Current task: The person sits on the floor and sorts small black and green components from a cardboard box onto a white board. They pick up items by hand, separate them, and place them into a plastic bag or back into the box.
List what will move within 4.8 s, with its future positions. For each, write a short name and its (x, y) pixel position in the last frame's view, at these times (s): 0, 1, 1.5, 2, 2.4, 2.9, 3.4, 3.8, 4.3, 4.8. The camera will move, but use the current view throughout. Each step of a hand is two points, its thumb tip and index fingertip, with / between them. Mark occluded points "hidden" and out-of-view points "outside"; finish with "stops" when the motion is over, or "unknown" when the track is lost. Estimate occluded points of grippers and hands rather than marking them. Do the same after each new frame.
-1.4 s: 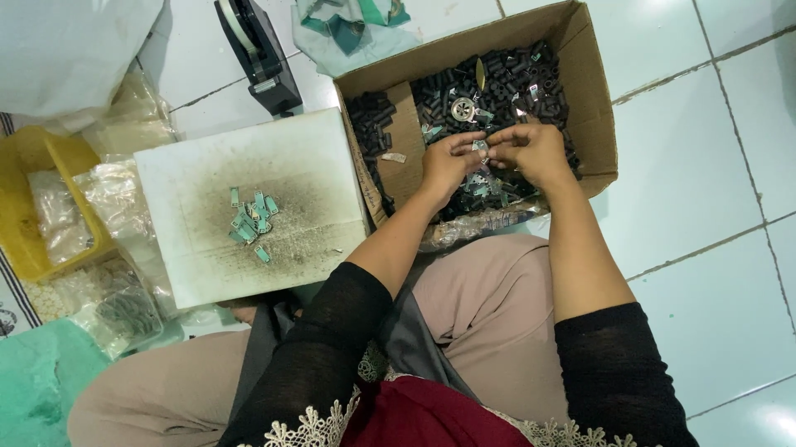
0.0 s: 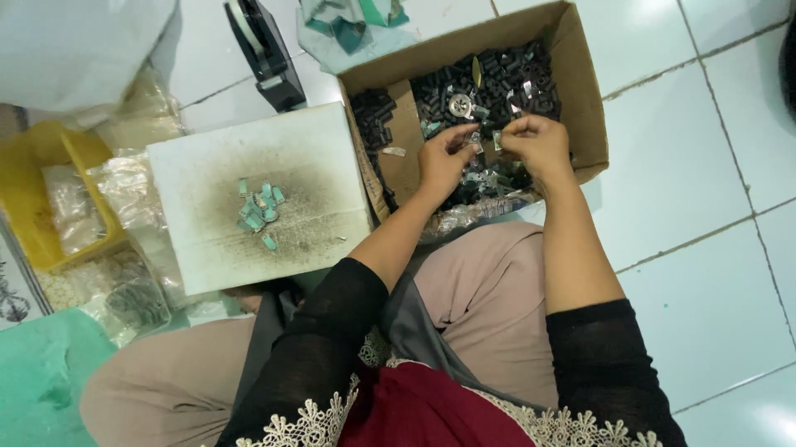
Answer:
small green and silver metal tags: (475, 143) (247, 239) (240, 232) hidden hidden hidden hidden hidden hidden hidden
small green and silver metal tag: (496, 140) (256, 233) (254, 227) hidden hidden hidden hidden hidden hidden hidden
left hand: (475, 147)/(476, 124) (247, 255)/(235, 233) (194, 236)/(195, 216) (274, 222)/(273, 202) (433, 180)/(442, 168) (483, 162)/(496, 150) (485, 173)/(487, 164) (485, 157)/(489, 151) (490, 153)/(492, 145) (490, 152)/(494, 144)
right hand: (495, 138)/(504, 130) (254, 244)/(256, 229) (257, 226)/(254, 209) (418, 161)/(410, 143) (540, 136)/(542, 119) (527, 145)/(526, 143) (531, 150)/(536, 150) (521, 156)/(528, 147) (521, 152)/(518, 140) (509, 159)/(511, 145)

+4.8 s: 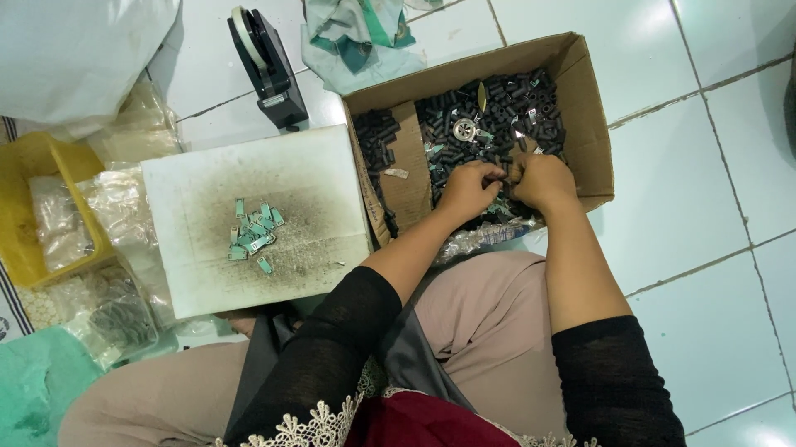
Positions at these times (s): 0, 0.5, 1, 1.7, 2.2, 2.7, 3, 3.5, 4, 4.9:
bunch of small green and silver tags: hidden (506, 165) (505, 157) (488, 148) (479, 140) stops
left hand: (498, 181)/(502, 172) (503, 174)/(509, 155) (508, 170)/(504, 151) (488, 150)/(480, 135) (479, 147)/(479, 129) (481, 146)/(480, 131) (474, 138)/(481, 127) (475, 141)/(479, 125) (481, 142)/(481, 126) (474, 139)/(475, 128)
right hand: (516, 189)/(518, 175) (507, 172)/(514, 166) (507, 158)/(514, 149) (502, 184)/(499, 178) (502, 181)/(497, 165) (500, 181)/(503, 176) (495, 184)/(500, 181) (500, 169)/(504, 164) (502, 164)/(502, 159) (477, 192)/(482, 190)

